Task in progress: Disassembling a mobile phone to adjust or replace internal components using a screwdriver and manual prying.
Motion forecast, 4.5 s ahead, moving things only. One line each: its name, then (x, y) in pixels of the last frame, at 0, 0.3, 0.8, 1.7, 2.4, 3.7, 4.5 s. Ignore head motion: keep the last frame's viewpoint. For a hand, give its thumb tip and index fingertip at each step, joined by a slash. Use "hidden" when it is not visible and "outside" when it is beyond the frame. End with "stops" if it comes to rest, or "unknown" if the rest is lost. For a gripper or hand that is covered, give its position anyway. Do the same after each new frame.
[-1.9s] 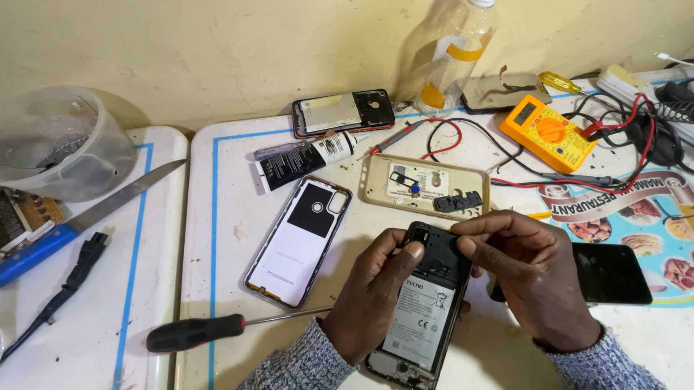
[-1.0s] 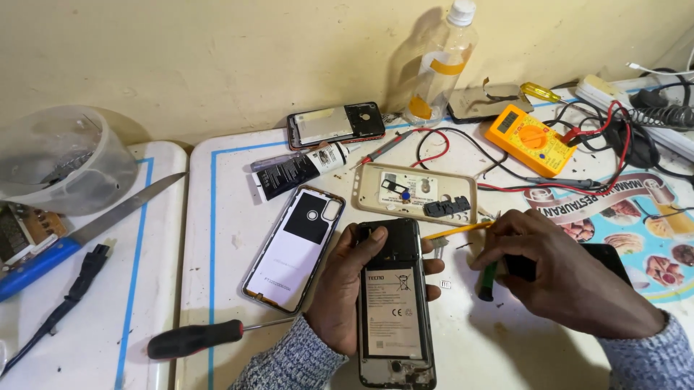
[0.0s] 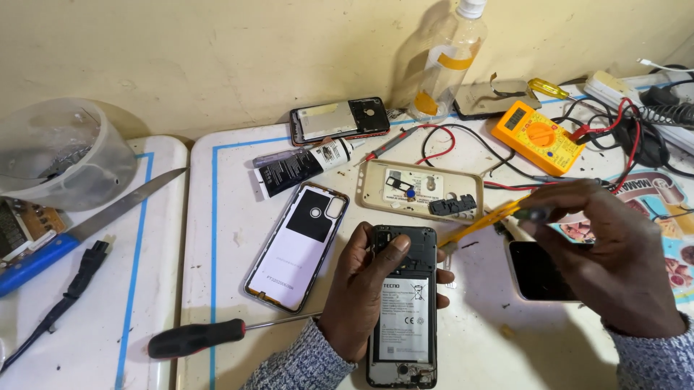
opened smartphone with exposed battery: (402, 305) (403, 305) (402, 305) (391, 289) (390, 289) (392, 290) (404, 299)
small green precision screwdriver: (528, 214) (551, 193) (492, 195) (492, 218) (492, 241) (494, 244) (475, 254)
left hand: (409, 238)/(409, 239) (405, 236)/(404, 240) (401, 231)/(411, 237) (407, 252)/(405, 216) (407, 243)/(403, 217) (400, 233)/(406, 215) (404, 240)/(411, 196)
right hand: (527, 222)/(532, 208) (552, 188)/(580, 196) (493, 200)/(494, 186) (507, 215)/(500, 209) (505, 233)/(510, 228) (510, 239)/(518, 231) (469, 247)/(488, 242)

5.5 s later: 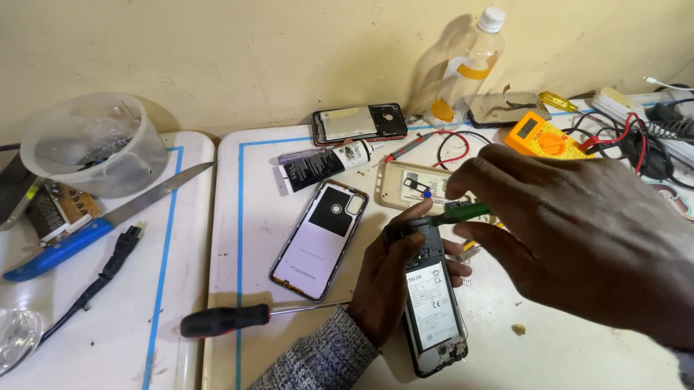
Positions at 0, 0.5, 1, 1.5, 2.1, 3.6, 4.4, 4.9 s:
opened smartphone with exposed battery: (427, 296) (430, 295) (430, 294) (432, 297) (426, 293) (412, 273) (413, 276) (418, 278)
small green precision screwdriver: (455, 214) (451, 213) (444, 214) (464, 208) (435, 188) (502, 249) (498, 250) (472, 266)
left hand: (420, 232)/(431, 200) (424, 235)/(432, 207) (425, 236)/(431, 210) (429, 239)/(434, 211) (430, 239)/(442, 238) (425, 229)/(422, 211) (434, 257)/(432, 215) (439, 270)/(437, 215)
right hand: (463, 229)/(464, 201) (454, 222)/(462, 210) (453, 205)/(489, 205) (459, 221)/(445, 197) (432, 195)/(425, 185) (498, 253)/(504, 237) (496, 255)/(499, 243) (468, 266)/(465, 253)

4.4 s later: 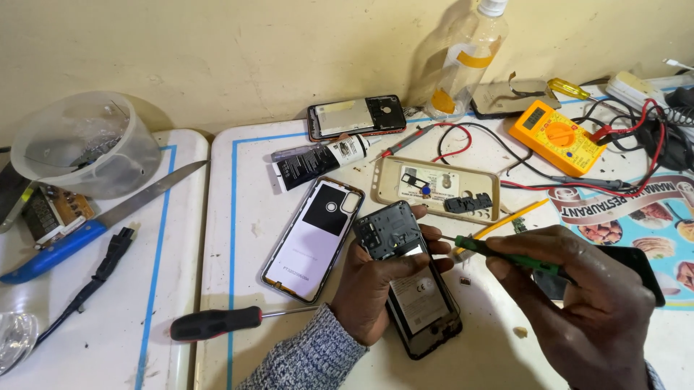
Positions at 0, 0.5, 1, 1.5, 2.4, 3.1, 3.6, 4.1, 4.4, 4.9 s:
small green precision screwdriver: (496, 253) (465, 272) (456, 262) (434, 241) (459, 221) (433, 204) (504, 226) (502, 245) (505, 247) (505, 252)
left hand: (429, 260)/(428, 215) (434, 273)/(433, 214) (437, 267)/(433, 217) (422, 245)/(423, 208) (435, 263)/(429, 225) (429, 258)/(432, 223) (414, 234)/(416, 215) (422, 235)/(417, 217) stops
right hand: (493, 259)/(496, 247) (461, 273)/(458, 259) (470, 278)/(454, 253) (437, 256)/(434, 231) (454, 239)/(435, 220) (436, 216)/(425, 197) (519, 228)/(508, 214) (518, 247)/(511, 231) (512, 249)/(515, 233) (511, 252)/(512, 240)

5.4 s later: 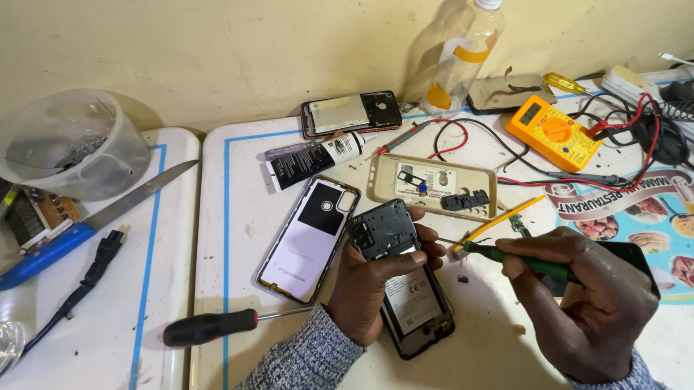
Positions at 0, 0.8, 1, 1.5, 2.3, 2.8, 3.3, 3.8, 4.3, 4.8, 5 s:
opened smartphone with exposed battery: (402, 278) (408, 281) (407, 280) (408, 280) (408, 278) (409, 279) (412, 282) stops
small green precision screwdriver: (504, 257) (466, 277) (455, 278) (432, 262) (409, 256) (415, 250) (423, 247) (422, 247) (422, 244) (421, 249) (464, 228)
left hand: (425, 256)/(423, 216) (436, 290)/(424, 209) (435, 291)/(424, 209) (432, 266)/(421, 212) (427, 262)/(421, 210) (429, 260)/(421, 212) (431, 267)/(420, 212) (435, 266)/(425, 214) (434, 271)/(421, 216) (436, 270)/(425, 220) (439, 264)/(426, 216)
right hand: (510, 254)/(512, 240) (466, 271)/(465, 260) (456, 270)/(449, 261) (441, 279)/(427, 254) (427, 259)/(452, 255) (422, 259)/(416, 247) (415, 260)/(441, 251) (421, 255)/(443, 255) (419, 256)/(445, 247) (412, 258)/(445, 248) (460, 241)/(442, 225)

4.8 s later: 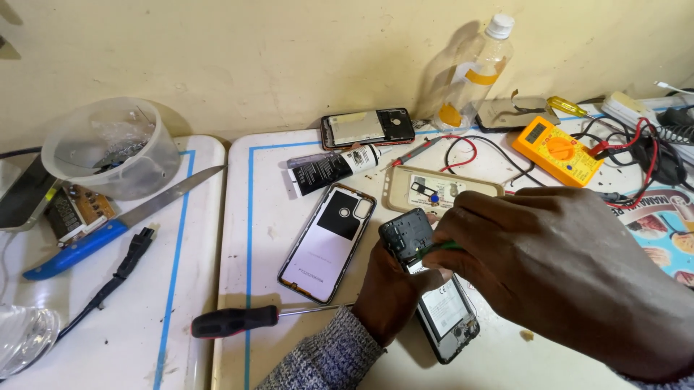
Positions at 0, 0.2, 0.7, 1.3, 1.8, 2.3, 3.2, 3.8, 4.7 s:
small green precision screwdriver: (439, 248) (480, 227) (514, 188) (488, 207) (524, 212) (516, 227) (519, 238) (517, 243) (510, 243)
left hand: (450, 272)/(439, 226) (454, 265)/(440, 222) (431, 236)/(434, 222) (433, 243)/(431, 222) (436, 243)/(435, 223) (437, 239)/(437, 225) (437, 238)/(432, 222) (435, 238)/(432, 222) (432, 227)/(444, 228)
right hand: (431, 256)/(461, 248) (477, 239)/(460, 225) (518, 190)/(518, 182) (496, 208)/(496, 199) (536, 210)/(528, 200) (536, 226)/(522, 216) (530, 237)/(529, 229) (523, 244)/(523, 233) (513, 244)/(517, 228)

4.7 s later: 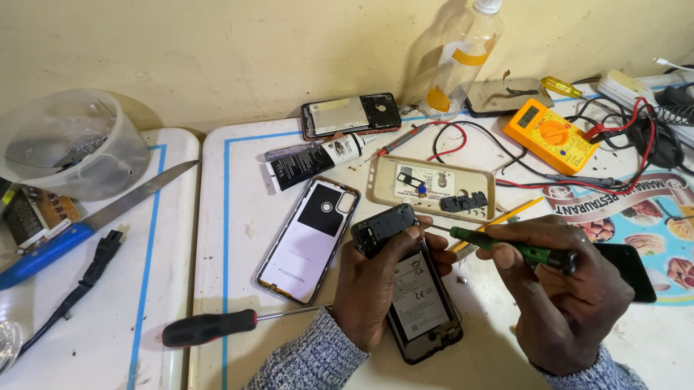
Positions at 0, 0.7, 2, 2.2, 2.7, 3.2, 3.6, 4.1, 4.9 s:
opened smartphone with exposed battery: (408, 283) (406, 286) (409, 289) (408, 289) (407, 290) (403, 286) (405, 266) (431, 250) (434, 271)
small green precision screwdriver: (499, 245) (454, 210) (430, 214) (437, 205) (536, 164) (537, 199) (544, 194) stops
left hand: (417, 224)/(431, 224) (414, 228)/(421, 213) (420, 231)/(429, 239) (418, 230)/(433, 244) (411, 224)/(431, 218) (350, 194)/(418, 209) (357, 188)/(385, 214) (424, 243)/(414, 217) (471, 290)/(445, 229)
right hand: (503, 244)/(507, 226) (453, 198)/(513, 214) (430, 209)/(475, 201) (431, 208)/(449, 198) (512, 168)/(507, 151) (511, 209)/(514, 197) (423, 300)/(427, 280) (449, 262)/(456, 255) (469, 252)/(460, 258)

